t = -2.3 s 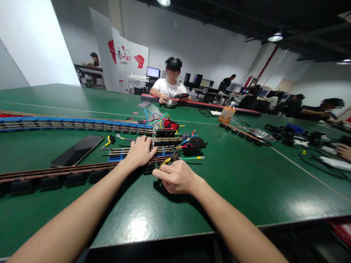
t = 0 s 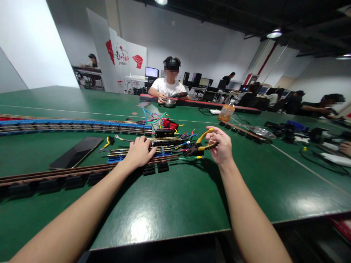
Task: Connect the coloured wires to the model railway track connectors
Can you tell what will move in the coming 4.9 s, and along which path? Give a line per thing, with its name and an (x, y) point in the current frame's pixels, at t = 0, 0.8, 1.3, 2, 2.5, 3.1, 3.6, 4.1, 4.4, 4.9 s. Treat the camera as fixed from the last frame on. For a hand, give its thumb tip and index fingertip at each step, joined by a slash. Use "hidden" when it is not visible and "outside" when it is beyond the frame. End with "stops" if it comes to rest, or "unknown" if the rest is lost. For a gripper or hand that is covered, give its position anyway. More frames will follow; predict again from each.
yellow-handled pliers: (200, 145) (194, 148) (192, 149) (191, 149) (192, 149) (193, 149) (193, 144) (189, 147) (191, 148) (200, 146)
right hand: (210, 137)/(207, 128) (201, 138)/(198, 131) (199, 139)/(193, 134) (197, 140)/(192, 136) (198, 141)/(193, 136) (202, 134)/(195, 134) (189, 142)/(197, 136) (188, 144)/(185, 146) (190, 143)/(186, 143) (201, 145)/(197, 134)

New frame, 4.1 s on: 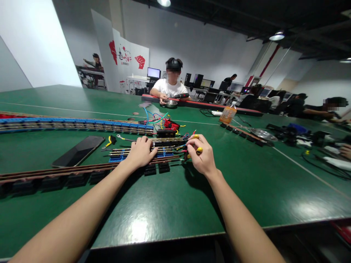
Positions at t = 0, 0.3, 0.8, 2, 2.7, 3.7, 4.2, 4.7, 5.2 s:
yellow-handled pliers: (191, 148) (193, 149) (202, 147) (202, 135) (202, 136) (201, 137) (202, 137) (198, 140) (190, 147)
right hand: (190, 145)/(187, 147) (192, 145)/(188, 144) (203, 146)/(199, 136) (202, 134)/(202, 125) (202, 136)/(201, 128) (200, 135)/(203, 130) (209, 131)/(207, 128) (195, 140)/(193, 137) (188, 147)/(182, 143)

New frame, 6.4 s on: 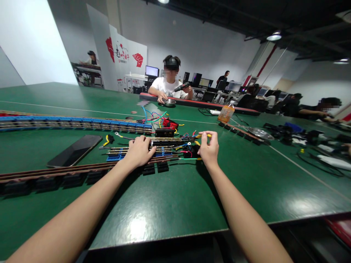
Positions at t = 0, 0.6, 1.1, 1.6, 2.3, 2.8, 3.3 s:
yellow-handled pliers: (200, 138) (201, 138) (202, 137) (200, 136) (197, 139) (196, 142) (188, 146)
right hand: (204, 133)/(204, 134) (210, 132)/(207, 133) (211, 131)/(209, 129) (205, 133)/(204, 129) (191, 142)/(194, 133) (196, 145)/(192, 136) (196, 150)/(184, 142)

